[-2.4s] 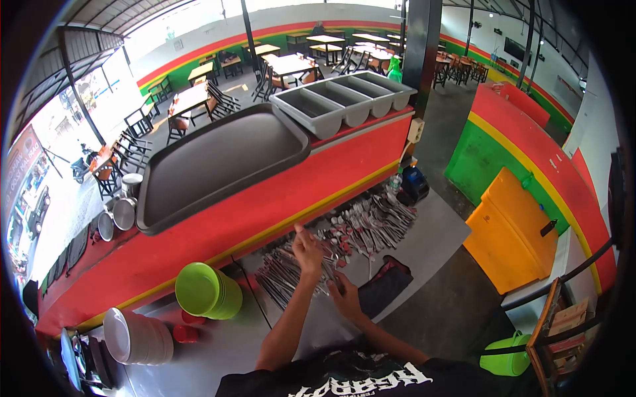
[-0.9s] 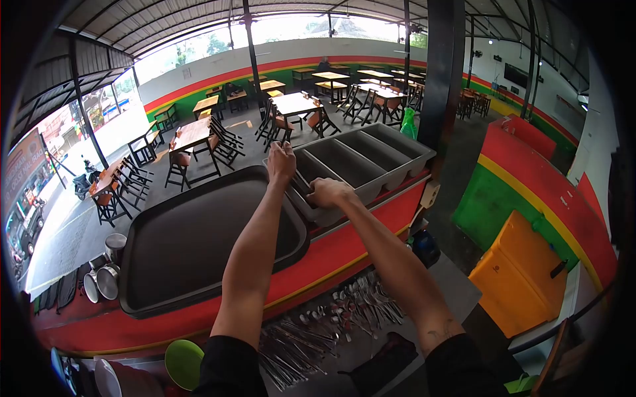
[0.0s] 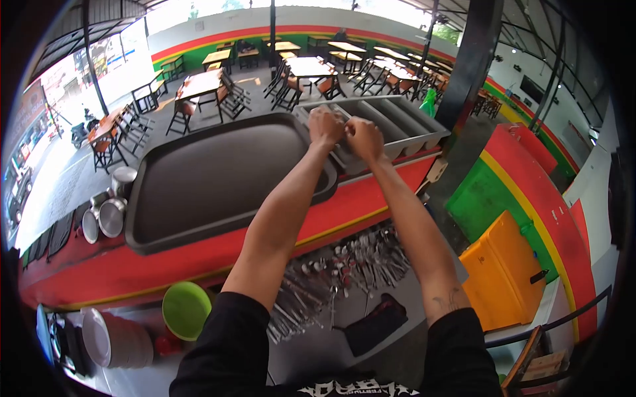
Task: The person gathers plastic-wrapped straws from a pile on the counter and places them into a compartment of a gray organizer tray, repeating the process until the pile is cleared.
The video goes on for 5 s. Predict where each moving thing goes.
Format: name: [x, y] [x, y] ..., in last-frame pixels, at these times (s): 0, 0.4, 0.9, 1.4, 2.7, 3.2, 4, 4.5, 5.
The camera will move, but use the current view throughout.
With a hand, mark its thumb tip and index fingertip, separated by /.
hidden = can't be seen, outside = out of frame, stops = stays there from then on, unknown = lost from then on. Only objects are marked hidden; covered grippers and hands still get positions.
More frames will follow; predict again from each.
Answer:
bundle of wrapped straws: hidden hidden hidden hidden [304, 335] [309, 343] [313, 359] [307, 352] [288, 353]
left hand: [338, 111]/[328, 113] [336, 145]/[321, 136] [265, 309]/[259, 307] [276, 321]/[266, 315] [311, 333]/[304, 335] [314, 338]/[312, 337] [308, 334]/[307, 328] [292, 329]/[292, 340] [268, 325]/[274, 334]
right hand: [348, 128]/[350, 128] [349, 127]/[351, 125] [293, 297]/[296, 289] [282, 331]/[282, 318] [304, 351]/[298, 340] [311, 355]/[308, 355] [308, 365]/[307, 364] [306, 355]/[306, 355] [291, 316]/[296, 306]

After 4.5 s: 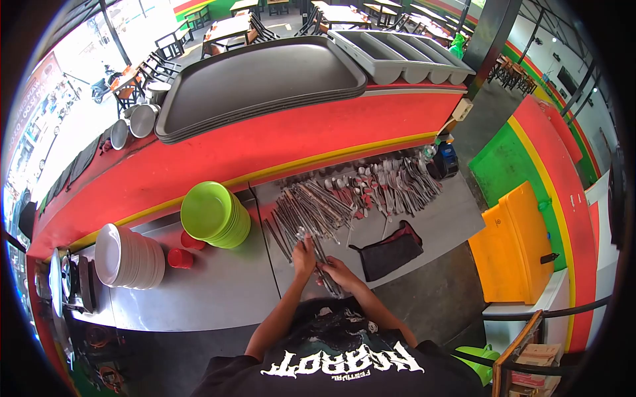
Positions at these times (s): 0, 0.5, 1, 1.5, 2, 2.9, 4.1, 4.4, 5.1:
bundle of wrapped straws: [321, 262] [301, 260] [309, 244] [329, 222] [352, 173] [377, 37] hidden hidden hidden
left hand: [310, 235]/[307, 250] [285, 225]/[291, 239] [296, 218]/[305, 226] [314, 181]/[322, 195] [335, 119]/[342, 138] [343, 6]/[357, 13] [366, 30]/[360, 30] [370, 36]/[361, 36] [380, 110]/[380, 110]
right hand: [320, 264]/[320, 265] [309, 224]/[315, 216] [312, 266]/[309, 269] [330, 244]/[333, 252] [350, 200]/[351, 194] [388, 44]/[393, 48] [374, 49]/[379, 47] [378, 53]/[379, 50] [393, 35]/[392, 31]

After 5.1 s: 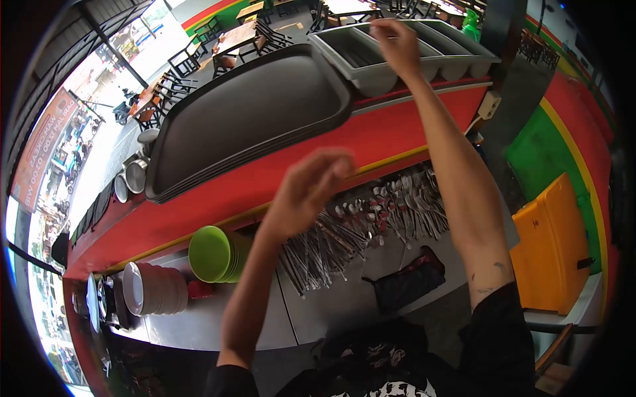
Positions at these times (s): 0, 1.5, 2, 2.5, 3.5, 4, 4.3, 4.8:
bundle of wrapped straws: hidden [293, 278] [292, 279] [305, 277] [322, 272] [314, 272] [317, 269] [341, 256]
left hand: [343, 167]/[351, 160] [301, 283]/[298, 281] [299, 284]/[301, 282] [301, 279]/[301, 286] [317, 296]/[314, 279] [311, 277]/[309, 285] [315, 275]/[311, 279] [309, 256]/[302, 255]
right hand: [374, 28]/[372, 23] [310, 292]/[309, 280] [302, 292]/[301, 279] [307, 292]/[311, 271] [317, 275]/[323, 275] [319, 285]/[322, 284] [320, 287]/[324, 287] [339, 273]/[340, 275]

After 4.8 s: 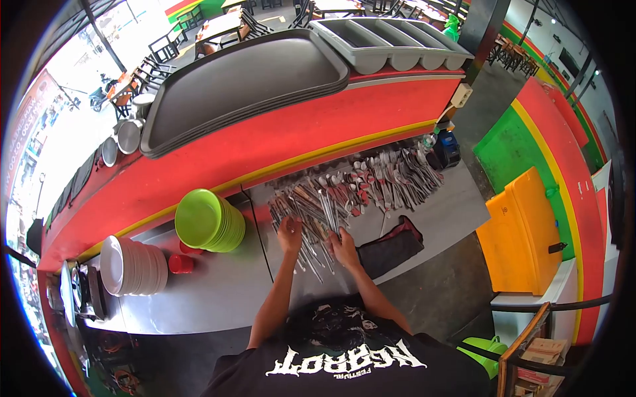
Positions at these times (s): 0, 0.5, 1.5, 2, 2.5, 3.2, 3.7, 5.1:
bundle of wrapped straws: [330, 216] [348, 186] [359, 27] hidden hidden hidden hidden hidden
left hand: [299, 218]/[291, 219] [333, 146]/[322, 136] [352, 13]/[344, 16] [355, 14]/[349, 17] [370, 33]/[366, 34] [310, 252]/[302, 249] [297, 250]/[297, 243] [300, 249]/[305, 247]
right hand: [329, 232]/[329, 236] [348, 207]/[345, 198] [375, 36]/[373, 34] [372, 30]/[376, 30] [378, 26]/[376, 26] [307, 225]/[312, 214] [302, 242]/[307, 231] [309, 264]/[309, 270]

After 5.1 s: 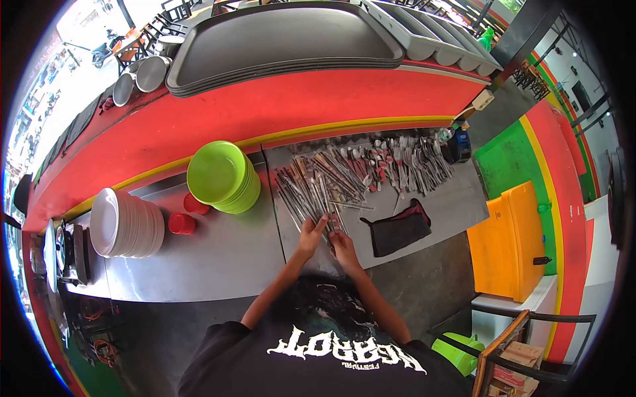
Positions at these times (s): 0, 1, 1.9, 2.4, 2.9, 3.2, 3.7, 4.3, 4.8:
bundle of wrapped straws: [327, 216] [332, 212] [322, 225] [327, 212] [324, 226] [342, 214] [395, 128] [408, 8] [410, 17]
left hand: [325, 215]/[329, 215] [311, 210]/[321, 212] [312, 210]/[319, 208] [338, 221]/[344, 225] [305, 179]/[301, 174] [325, 165]/[333, 175] [386, 58]/[393, 76] outside outside
right hand: [331, 233]/[329, 239] [337, 226]/[335, 222] [337, 229]/[332, 228] [342, 226]/[335, 232] [337, 236]/[331, 240] [354, 225]/[345, 231] [396, 153]/[385, 151] [425, 23]/[425, 26] [423, 23]/[422, 27]

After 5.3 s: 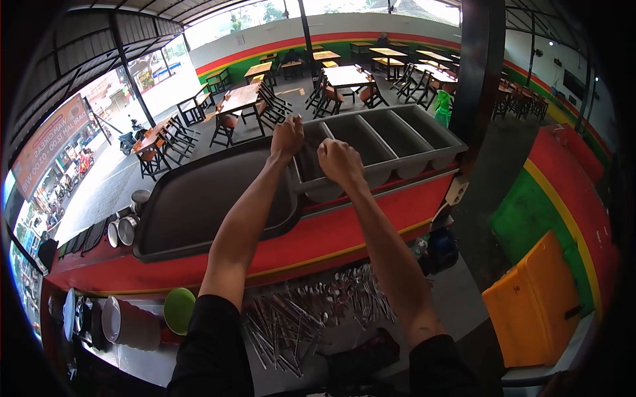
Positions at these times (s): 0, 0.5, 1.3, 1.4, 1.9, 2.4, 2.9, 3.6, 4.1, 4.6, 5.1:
bundle of wrapped straws: hidden hidden [269, 343] [265, 346] [261, 354] [250, 349] [253, 344] [275, 359] [298, 314] [305, 166] [321, 142]
left hand: [300, 117]/[298, 123] [248, 281]/[262, 278] [264, 340]/[258, 339] [260, 341]/[257, 344] [254, 342]/[257, 348] [246, 340]/[248, 343] [255, 343]/[256, 344] [250, 334]/[260, 333] [273, 285]/[280, 279] [283, 144]/[280, 148] [320, 141]/[312, 151]
right hand: [323, 145]/[327, 151] [308, 221]/[306, 218] [266, 356]/[272, 344] [267, 357]/[273, 345] [275, 354]/[280, 342] [274, 353]/[278, 341] [269, 356]/[266, 357] [288, 367]/[285, 370] [315, 331]/[309, 324] [330, 178]/[322, 173] [330, 148]/[332, 147]

